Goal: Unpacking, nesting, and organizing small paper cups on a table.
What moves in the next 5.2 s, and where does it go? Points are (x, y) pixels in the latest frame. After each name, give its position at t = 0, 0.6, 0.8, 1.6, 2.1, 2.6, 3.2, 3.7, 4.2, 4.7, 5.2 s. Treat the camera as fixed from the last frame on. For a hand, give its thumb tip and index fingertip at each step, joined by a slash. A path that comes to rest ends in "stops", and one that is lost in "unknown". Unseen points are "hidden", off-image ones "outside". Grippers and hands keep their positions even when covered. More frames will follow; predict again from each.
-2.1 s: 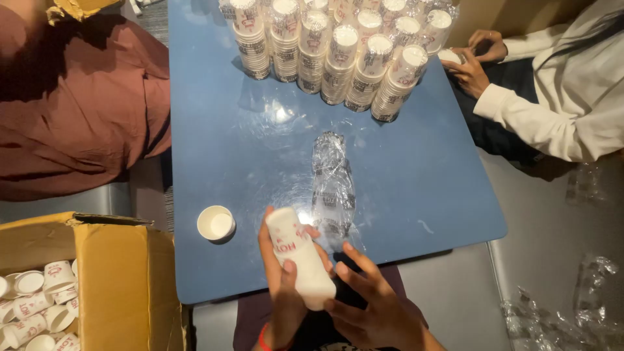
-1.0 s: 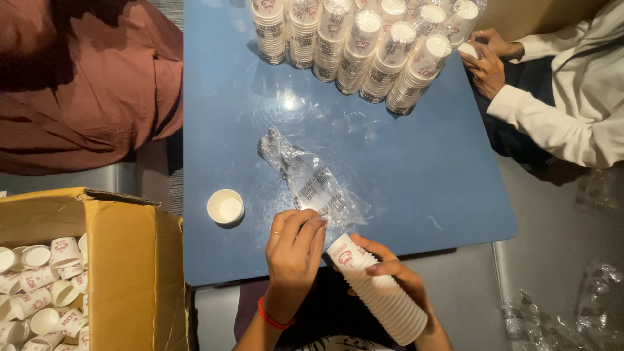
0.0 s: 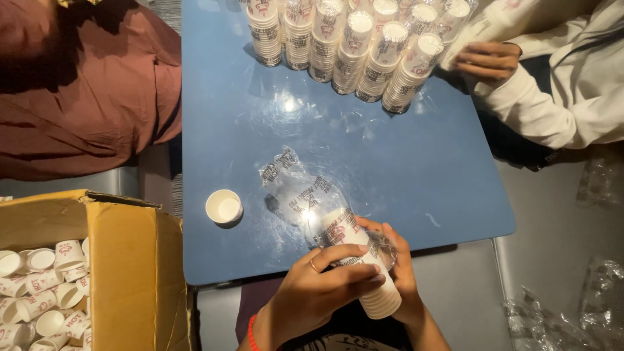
tall stack of paper cups: (361, 263) (346, 221) (346, 213) (351, 215) (351, 200) (335, 196) (448, 136) (443, 69) (439, 74) stops
clear printed plastic sleeve: (320, 213) (348, 224) (347, 218) (351, 213) (351, 198) (335, 194) (448, 136) (443, 69) (439, 74) stops
white paper cup: (224, 207) (224, 207) (224, 207) (224, 207) (224, 207) (224, 207) (224, 207) (224, 207) (224, 207) (325, 240) (338, 191)
white paper cup: hidden hidden hidden hidden hidden hidden hidden hidden hidden (319, 243) (282, 228)
left hand: (367, 291)/(382, 281) (391, 323)/(410, 316) (388, 326)/(406, 315) (346, 235)/(342, 219) (348, 224)/(348, 210) (339, 214)/(345, 199) (340, 213)/(326, 186) (345, 219)/(340, 196) (243, 244)/(192, 228) (336, 254)/(332, 205) (301, 225)/(282, 197)
right hand: (376, 264)/(384, 225) (345, 241)/(365, 223) (347, 236)/(371, 219) (362, 229)/(360, 215) (354, 216)/(358, 209) (344, 218)/(353, 209) (433, 144)/(504, 130) (425, 92)/(474, 42) (379, 212)/(390, 178) (335, 250)/(337, 244) (354, 202)/(352, 193)

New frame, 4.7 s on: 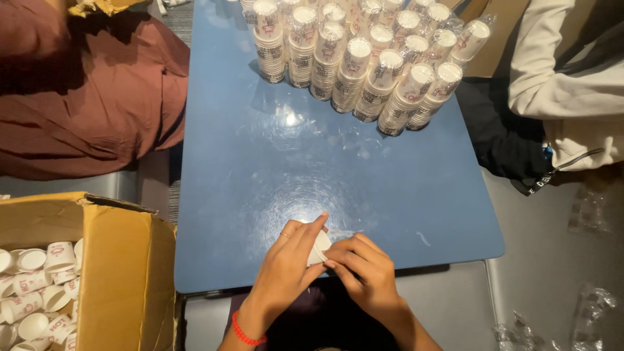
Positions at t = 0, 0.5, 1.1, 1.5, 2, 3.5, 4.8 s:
white paper cup: (318, 248) (332, 200) (314, 204) stops
white paper cup: (312, 251) (275, 234) (319, 232) (315, 197) (311, 202) stops
left hand: (327, 262)/(327, 214) (295, 232)/(278, 203) (306, 261)/(287, 208) (229, 191)/(208, 168) unknown
right hand: (327, 259)/(329, 253) (348, 213)/(346, 203) (340, 249)/(323, 241) (335, 209)/(326, 193) (340, 225)/(340, 204) (332, 224)/(332, 216) (339, 265)/(338, 260)

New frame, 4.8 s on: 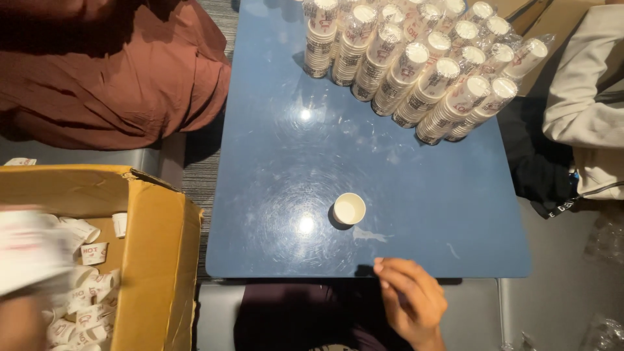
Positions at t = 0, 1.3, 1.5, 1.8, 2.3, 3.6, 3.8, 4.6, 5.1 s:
short stack of paper cups: (29, 253) (306, 245) (312, 240) (315, 247) (301, 231) (310, 232) (311, 232) (316, 247) (314, 237)
white paper cup: hidden (394, 224) (367, 205) (364, 205) hidden hidden hidden hidden hidden
white paper cup: hidden (283, 215) (294, 211) (330, 232) (375, 203) hidden hidden hidden hidden
white paper cup: hidden hidden hidden hidden hidden hidden hidden (338, 241) (364, 203)
left hand: (103, 252)/(92, 210) (293, 230)/(295, 203) (304, 223)/(301, 201) (341, 243)/(326, 210) (300, 214)/(310, 200) (328, 237)/(319, 207) (328, 239)/(318, 207) (340, 255)/(333, 221) (331, 242)/(324, 213)
right hand: (378, 272)/(379, 267) (410, 239)/(408, 233) (378, 223)/(373, 214) (373, 244)/(368, 231) (393, 219)/(386, 207) (386, 220)/(378, 203) (383, 222)/(373, 206) (357, 259)/(358, 248) (378, 227)/(377, 211)

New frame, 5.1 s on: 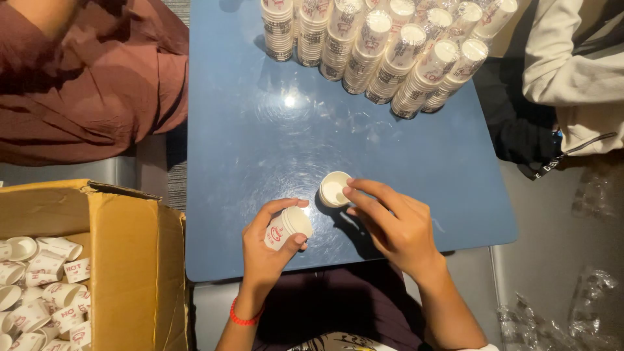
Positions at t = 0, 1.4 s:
short stack of paper cups: (289, 228) (300, 242)
left hand: (306, 232)/(297, 203) (324, 251)/(319, 211)
right hand: (351, 211)/(347, 196) (323, 259)/(321, 250)

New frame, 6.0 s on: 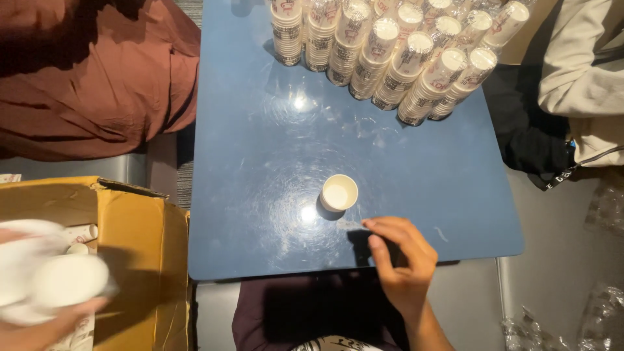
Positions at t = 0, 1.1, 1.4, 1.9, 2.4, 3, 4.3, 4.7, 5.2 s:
bunch of paper cups: (49, 275) (294, 228) (292, 255) (292, 257) (240, 215) (247, 219) (266, 230) stops
white paper cup: hidden (346, 238) (335, 240) (339, 250) (387, 235) (406, 222) (338, 190) hidden hidden
white paper cup: hidden hidden hidden hidden (286, 218) (286, 218) (310, 255) (345, 180) (340, 189)
left hand: (151, 289)/(96, 222) (324, 242)/(302, 202) (318, 254)/(292, 228) (317, 256)/(299, 235) (259, 215)/(238, 190) (267, 220)/(245, 194) (296, 237)/(277, 211) (287, 229)/(274, 200) (281, 236)/(279, 201)
right hand: (372, 235)/(373, 222) (365, 250)/(368, 246) (350, 257)/(364, 248) (340, 272)/(359, 250) (405, 253)/(410, 200) (418, 238)/(428, 205) (331, 275)/(317, 239) (372, 200)/(357, 185) (352, 224)/(339, 207)

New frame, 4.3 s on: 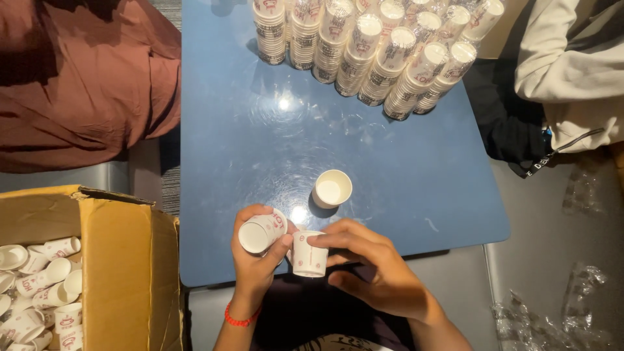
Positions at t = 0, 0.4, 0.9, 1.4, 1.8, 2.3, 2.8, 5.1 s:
bunch of paper cups: (262, 232) (261, 224) (262, 227) (291, 245) (267, 235) (263, 247) (273, 226) hidden
white paper cup: (309, 253) (340, 177) (335, 186) (335, 186) hidden hidden hidden hidden
white paper cup: (296, 243) (296, 243) (296, 243) (296, 243) (296, 243) (300, 251) (358, 177) (336, 180)
white paper cup: hidden hidden hidden (332, 226) (345, 178) (335, 184) (335, 184) hidden
left hand: (292, 236)/(273, 212) (283, 229)/(269, 201) (279, 236)/(274, 202) (320, 254)/(302, 215) (283, 224)/(275, 209) (272, 243)/(268, 221) (288, 228)/(252, 196) unknown
right hand: (331, 272)/(316, 237) (367, 195)/(353, 181) (349, 220)/(336, 204) (349, 241)/(342, 238) (358, 199)/(343, 179) (315, 253)/(309, 233) (369, 198)/(363, 187) (366, 211)/(363, 200)

